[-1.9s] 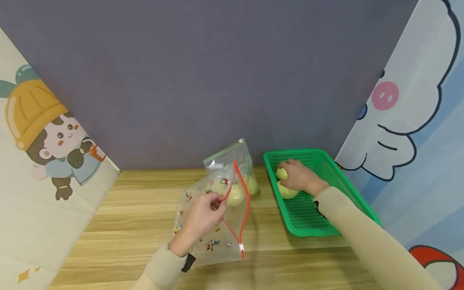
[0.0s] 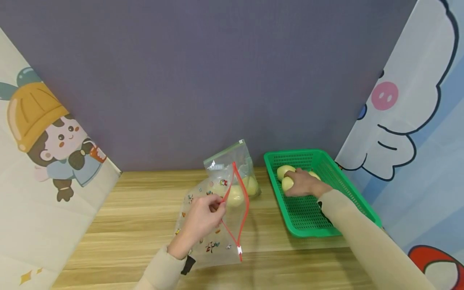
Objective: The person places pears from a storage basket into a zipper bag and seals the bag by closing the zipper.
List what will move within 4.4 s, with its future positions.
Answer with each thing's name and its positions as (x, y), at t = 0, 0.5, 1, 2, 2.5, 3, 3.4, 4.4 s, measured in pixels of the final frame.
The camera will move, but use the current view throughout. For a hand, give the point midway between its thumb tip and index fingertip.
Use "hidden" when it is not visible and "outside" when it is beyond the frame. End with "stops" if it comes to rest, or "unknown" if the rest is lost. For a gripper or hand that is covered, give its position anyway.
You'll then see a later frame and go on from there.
clear printed bag with red zipper: (214, 220) (213, 221) (214, 220) (214, 220) (216, 219) (217, 220) (216, 220) (227, 222)
yellow pear: (291, 185) (292, 181) (291, 178) (274, 175) (255, 180) (247, 189) (246, 192) (211, 235)
right hand: (288, 186) (289, 181) (289, 177) (272, 170) (251, 178) (243, 188) (241, 194) (246, 193)

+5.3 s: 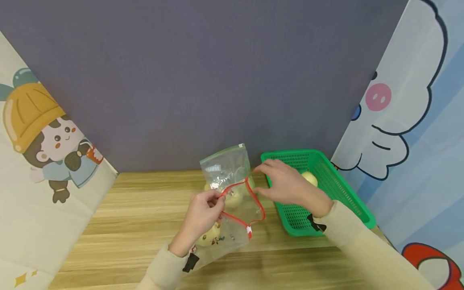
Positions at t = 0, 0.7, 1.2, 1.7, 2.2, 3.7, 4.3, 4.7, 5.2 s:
yellow pear: (308, 181) (308, 181) (308, 181) (308, 181) (308, 181) (305, 183) (304, 179) (304, 175) (298, 171)
right hand: (256, 183) (274, 168) (290, 163) (297, 165) (302, 175) (298, 181) (299, 175) (298, 171) (294, 165)

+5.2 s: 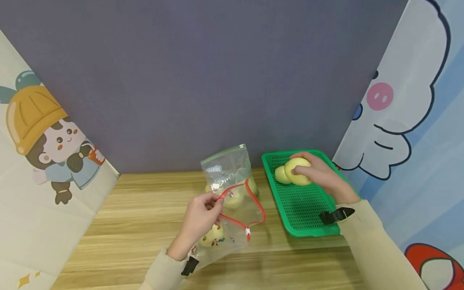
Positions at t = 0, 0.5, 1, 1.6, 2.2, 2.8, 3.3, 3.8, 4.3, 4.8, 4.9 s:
yellow pear: (299, 172) (292, 173) (277, 186) (264, 197) (253, 206) (250, 213) (226, 228) stops
right hand: (295, 165) (290, 165) (275, 180) (261, 194) (247, 206) (245, 204) (252, 198) (257, 190) (261, 180) (270, 167) (272, 165)

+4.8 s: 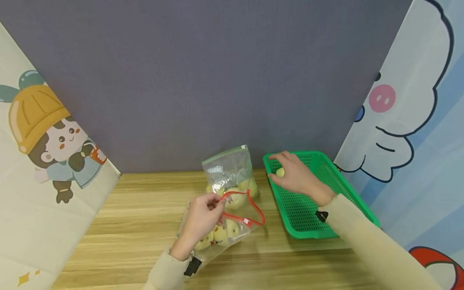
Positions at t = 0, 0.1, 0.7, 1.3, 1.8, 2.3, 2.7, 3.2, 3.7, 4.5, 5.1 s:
yellow pear: (284, 174) (284, 174) (284, 174) (284, 174) (285, 174) (285, 174) (286, 175) (287, 182) (290, 182) (296, 174) (295, 164)
right hand: (271, 168) (273, 165) (283, 159) (285, 168) (284, 175) (285, 175) (286, 175) (286, 182) (289, 182) (293, 170) (293, 160)

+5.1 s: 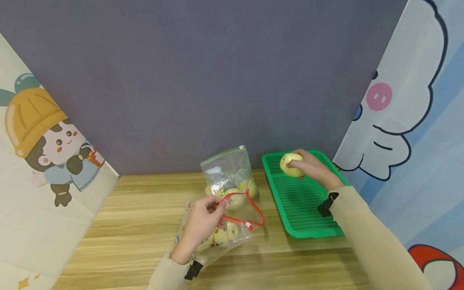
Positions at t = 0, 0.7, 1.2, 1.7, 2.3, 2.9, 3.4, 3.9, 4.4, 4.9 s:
yellow pear: (226, 233) (226, 233) (226, 233) (226, 232) (226, 233) (226, 235) (220, 244) stops
yellow pear: (292, 164) (290, 169) (282, 179) (267, 197) (252, 208) (240, 212) (241, 226) (240, 226) (241, 227) (240, 232)
right hand: (291, 160) (290, 164) (281, 175) (267, 193) (249, 207) (242, 209) (250, 206) (254, 202) (250, 207) (253, 207)

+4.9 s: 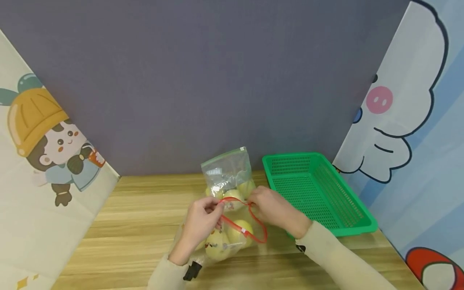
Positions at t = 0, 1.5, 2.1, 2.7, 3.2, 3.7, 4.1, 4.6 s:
clear printed bag with red zipper: (227, 230) (243, 225) (238, 223) (242, 219) (243, 217) (241, 211) (241, 206) (238, 204)
yellow pear: hidden (235, 224) (235, 221) (229, 223) (227, 224) (242, 221) (252, 227) (247, 224)
yellow pear: (218, 245) (234, 251) (230, 250) (238, 245) (237, 247) (236, 249) (234, 239) (220, 229)
yellow pear: (240, 233) (242, 250) (237, 246) (244, 243) (248, 240) (236, 236) (226, 223) (219, 213)
left hand: (227, 208) (223, 204) (229, 212) (239, 221) (259, 271) (220, 239) (203, 210) (194, 186)
right hand: (253, 208) (261, 185) (256, 172) (251, 166) (251, 165) (267, 165) (283, 166) (289, 174)

